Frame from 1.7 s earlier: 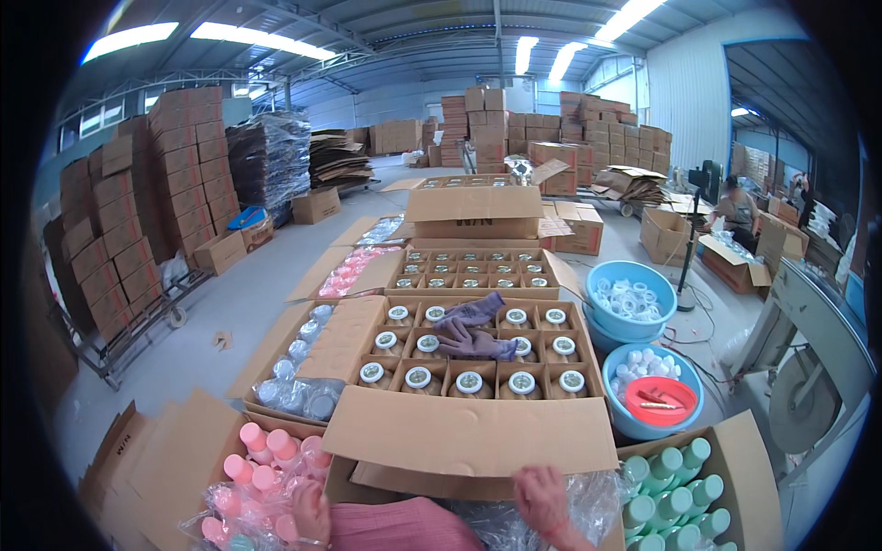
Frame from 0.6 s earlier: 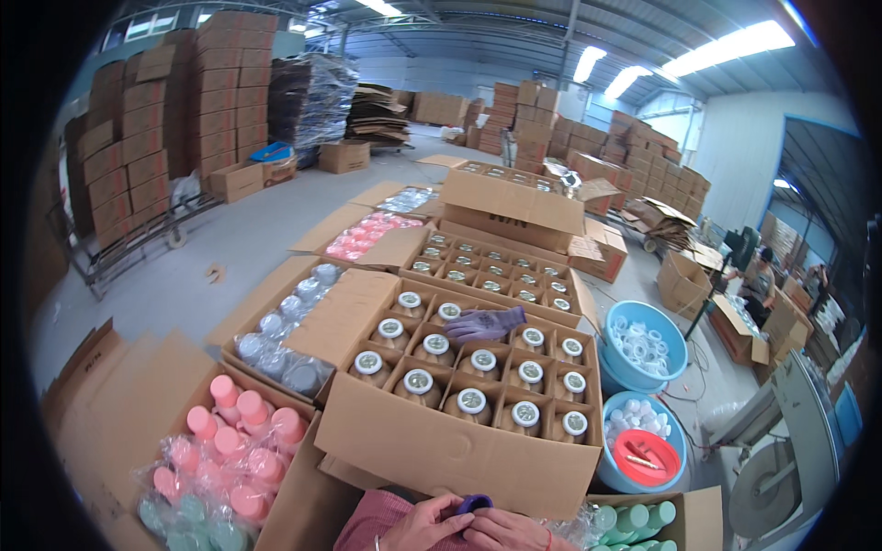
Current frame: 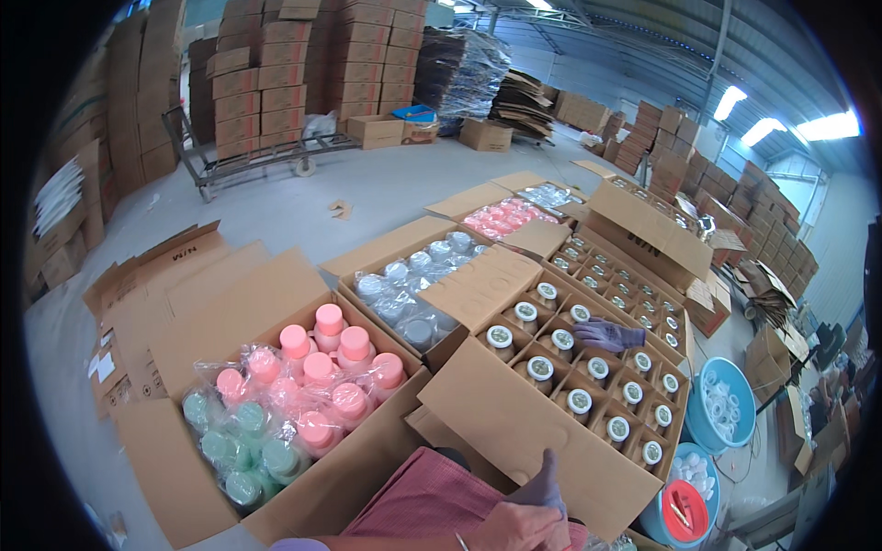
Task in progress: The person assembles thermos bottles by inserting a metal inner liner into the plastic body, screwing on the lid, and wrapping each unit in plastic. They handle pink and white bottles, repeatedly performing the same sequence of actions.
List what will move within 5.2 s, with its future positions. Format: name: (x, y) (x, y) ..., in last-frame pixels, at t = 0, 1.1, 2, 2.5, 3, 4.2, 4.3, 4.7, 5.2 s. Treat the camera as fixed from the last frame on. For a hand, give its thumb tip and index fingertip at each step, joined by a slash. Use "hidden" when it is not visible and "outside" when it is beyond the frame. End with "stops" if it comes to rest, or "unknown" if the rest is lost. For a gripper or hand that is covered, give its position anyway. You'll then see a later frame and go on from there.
cardboard box of pink and green thermoses: (283, 406) (283, 406) (283, 406) (283, 406) (283, 406) (283, 406) (283, 406) (280, 415) (267, 469)
left hand: (551, 528)/(556, 516) outside (532, 442)/(535, 433) (478, 524)/(484, 506) (472, 543)/(487, 535) (388, 449)/(372, 432) (366, 448)/(348, 431) (333, 491)/(320, 487) outside
right hand: (519, 488)/(524, 470) (514, 469)/(518, 439) (555, 427)/(561, 412) (488, 535)/(491, 536) outside (375, 535)/(380, 525) (376, 531)/(379, 519) (382, 515)/(379, 502) (349, 499)/(346, 471)

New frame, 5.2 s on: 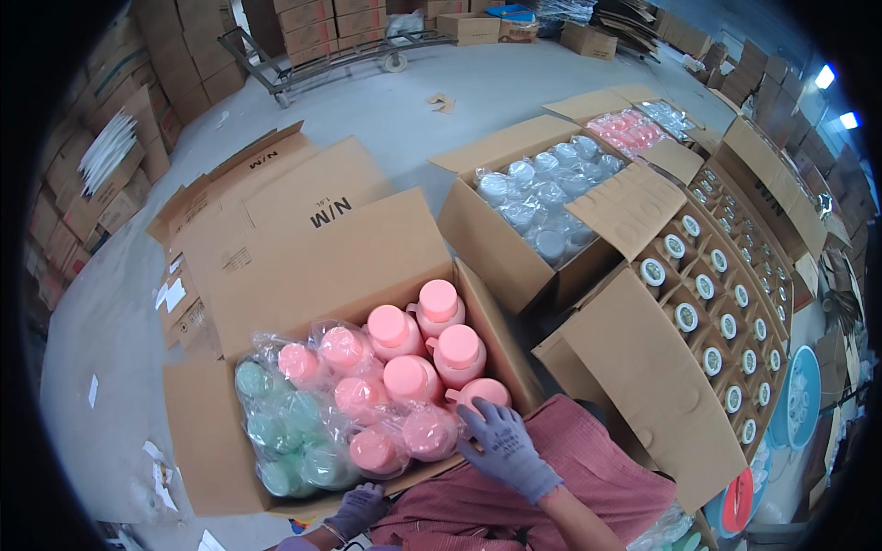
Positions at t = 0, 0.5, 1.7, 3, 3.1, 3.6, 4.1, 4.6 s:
pink thermos body with handle: (412, 393) (389, 374) (616, 517) (614, 536) (620, 541) (636, 520) stops
pink thermos cup cap: (405, 376) (381, 354) (646, 344) (724, 265) stops
pink thermos base with black center: hidden hidden (638, 468) (627, 492) (635, 499) (659, 478) (692, 409) (646, 397)
silver thermos liner: (708, 361) (708, 361) (708, 361) (708, 361) (708, 361) (708, 361) (708, 361) (691, 354)
cardboard box of pink and green thermoses: (365, 402) (350, 398) (450, 388) stops
left hand: (390, 504)/(380, 493) (381, 359)/(373, 337) (662, 338)/(656, 326) (622, 436)/(630, 433) (625, 462)/(634, 464) (649, 504)/(669, 444) (691, 398)/(688, 395) (637, 395)/(639, 380)
right hand: (462, 441)/(463, 408) (409, 464)/(416, 447) (625, 501)/(640, 482) (627, 527)/(662, 493) (629, 533)/(657, 496) (685, 482)/(667, 461) (679, 436)/(726, 408) (678, 360)/(698, 335)

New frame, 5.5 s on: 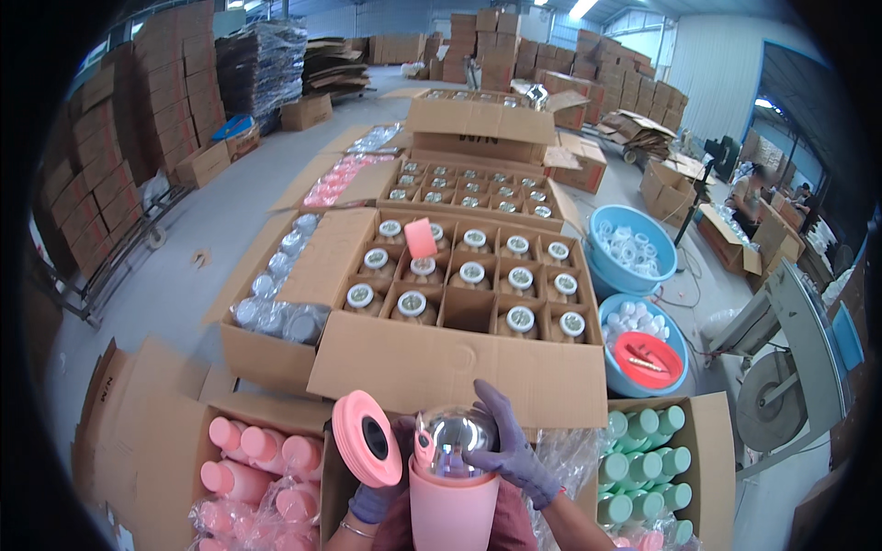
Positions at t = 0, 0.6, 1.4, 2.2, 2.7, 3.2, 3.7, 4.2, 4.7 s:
pink thermos body with handle: (453, 514) (453, 514) (445, 519) (494, 532) outside (500, 537) (508, 516) (510, 495) (475, 515)
pink thermos base with black center: (367, 438) (398, 423) (445, 471) (545, 501) (528, 545) (560, 517) (571, 508) (568, 492) (505, 471)
silver thermos liner: (456, 441) (449, 483) hidden hidden hidden hidden hidden hidden hidden
left hand: (422, 447)/(423, 425) (378, 428)/(381, 418) (421, 462)/(441, 451) (448, 542)/(456, 517) (470, 510)/(483, 514) (458, 528)/(465, 510) (462, 496)/(478, 482) (474, 494)/(489, 477) (420, 500)/(426, 486)
right hand: (458, 456)/(473, 390) (441, 468)/(446, 450) (475, 485)/(460, 459) (539, 497)/(535, 461) outside/(485, 504) (549, 509)/(544, 487) (572, 466)/(553, 451) (569, 446)/(542, 450) (520, 480)/(514, 464)

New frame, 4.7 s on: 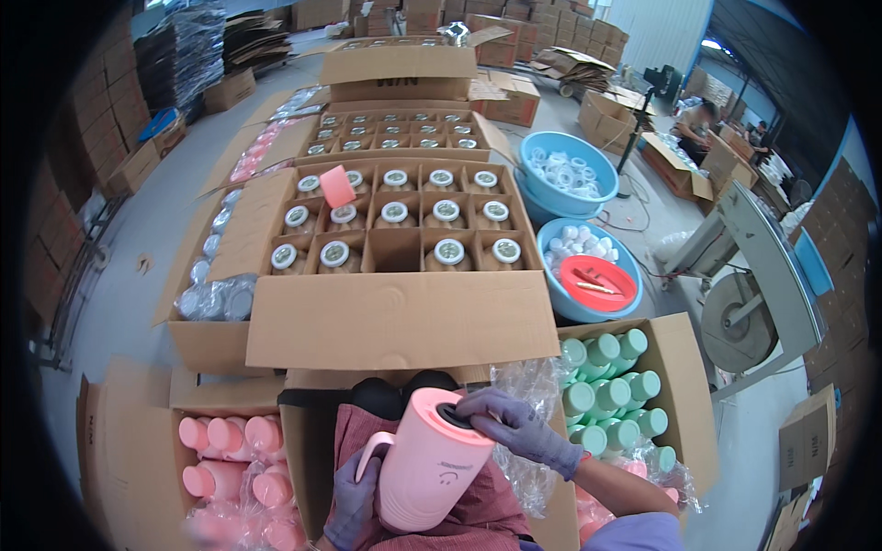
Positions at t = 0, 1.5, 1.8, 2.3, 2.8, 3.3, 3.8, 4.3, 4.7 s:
pink thermos body with handle: (430, 468) (409, 449) (411, 447) (389, 445) (373, 431) (315, 421) (311, 392) (311, 400) (268, 384)
pink thermos base with black center: (453, 416) (404, 418) (408, 415) (376, 431) (373, 425) (324, 422) (261, 414) (246, 417) (208, 414)
red plastic basin: (597, 284) (589, 247) (410, 228) (354, 239) stops
white thermos stopper: hidden hidden hidden hidden hidden hidden (585, 278) (397, 365) (356, 338)
left hand: (378, 460)/(382, 443) (376, 484)/(356, 434) (383, 479)/(373, 445) (347, 486)/(349, 461) (338, 496)/(333, 477) (321, 493)/(316, 471) (317, 421)/(329, 406) (311, 444)/(314, 430) (281, 433)/(284, 421)
right hand: (472, 424)/(462, 407) (592, 299)/(599, 291) (449, 281)/(453, 267) (563, 275)/(569, 271) (560, 310)/(565, 306) (555, 313)/(563, 311) (575, 276)/(588, 267) (397, 364)/(389, 327) (355, 335)/(340, 315)

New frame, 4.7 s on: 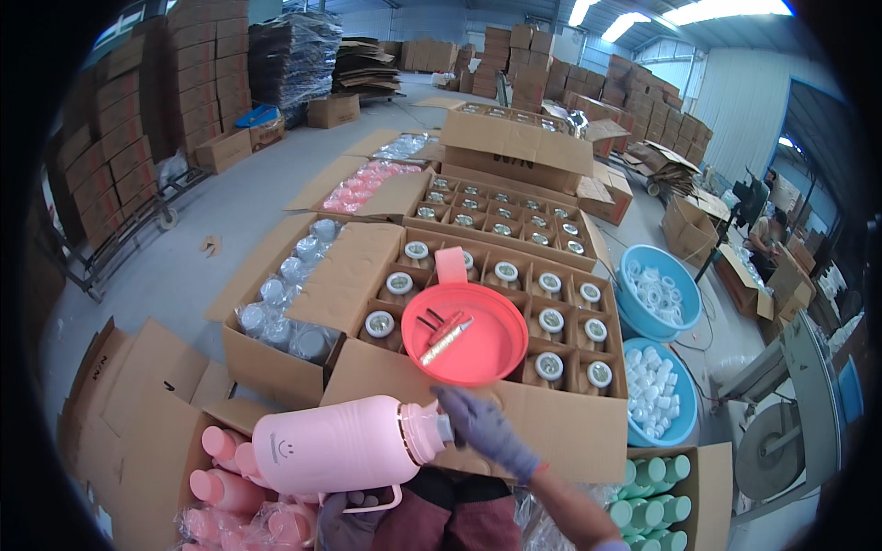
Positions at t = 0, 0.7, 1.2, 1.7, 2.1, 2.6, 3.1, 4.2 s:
pink thermos body with handle: (335, 445) (324, 419) (332, 444) (363, 454) (370, 454) outside outside outside
pink thermos cup cap: (451, 266) (425, 355) (460, 439) (459, 479) (498, 471) (466, 484) (470, 515) (470, 526)
pink thermos base with black center: (258, 452) (266, 444) (234, 456) (280, 454) (267, 452) hidden hidden hidden
clear plastic bag: hidden hidden hidden hidden hidden outside (560, 524) (565, 489)
left hand: (334, 494)/(342, 485) (319, 464)/(327, 449) (331, 497)/(343, 492) (343, 494)/(354, 488) (362, 503)/(375, 499) outside/(397, 548) (465, 538)/(492, 519) (549, 479)/(542, 472)
right hand: (444, 426)/(433, 401) (454, 334)/(427, 321) (447, 463)/(466, 395) (459, 507)/(448, 495) (482, 501)/(502, 433) (503, 473)/(496, 458) (572, 518)/(585, 521) (576, 501)/(582, 479)

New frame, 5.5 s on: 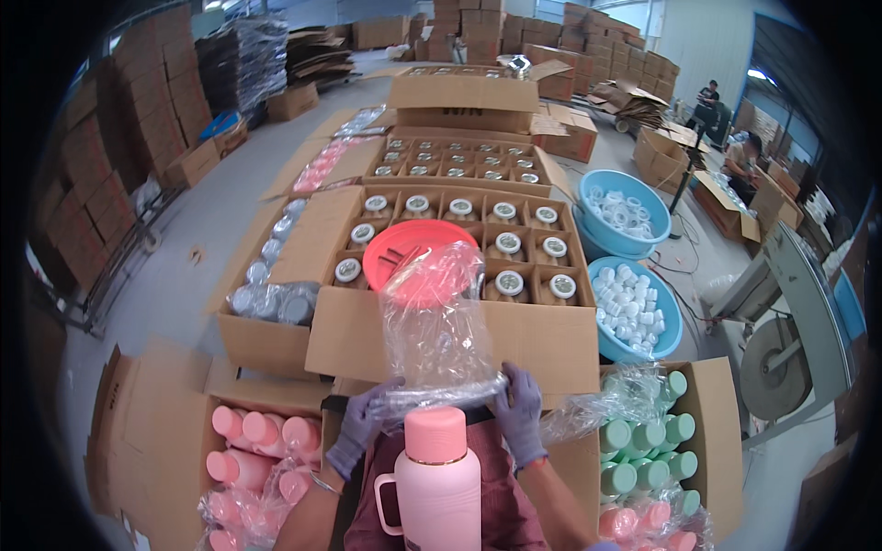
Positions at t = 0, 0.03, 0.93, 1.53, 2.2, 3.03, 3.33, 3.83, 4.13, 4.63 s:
pink thermos body with handle: (438, 504) (438, 504) (341, 518) outside outside stops
pink thermos cup cap: (436, 433) (436, 433) (300, 450) outside outside stops
clear plastic bag: (437, 335) (436, 337) (336, 498) outside outside stops
cardboard box of white thermoses: (276, 271) (276, 271) (276, 271) (276, 271) (282, 295) (263, 390) (263, 382) stops
white thermos in plastic wrap: (295, 309) (295, 309) (295, 309) (295, 309) (295, 309) (295, 309) (295, 309) (295, 309) (307, 456) (287, 444)
left hand: (389, 401)/(397, 379) (391, 412)/(396, 387) (318, 514)/(305, 495) (250, 520)/(248, 522) (333, 357)/(333, 358) (330, 486)/(320, 482) (288, 456)/(266, 443) (242, 450)/(246, 449) (302, 459)/(296, 460) (274, 460)/(272, 458)
right hand: (505, 385)/(511, 363) (505, 401)/(508, 380) (463, 550)/(447, 541) (382, 349)/(361, 322) (396, 343)/(378, 329) (391, 352)/(370, 332) (337, 399)/(310, 376) (299, 410)/(300, 408) (293, 412)/(292, 395) (294, 422)/(290, 409)

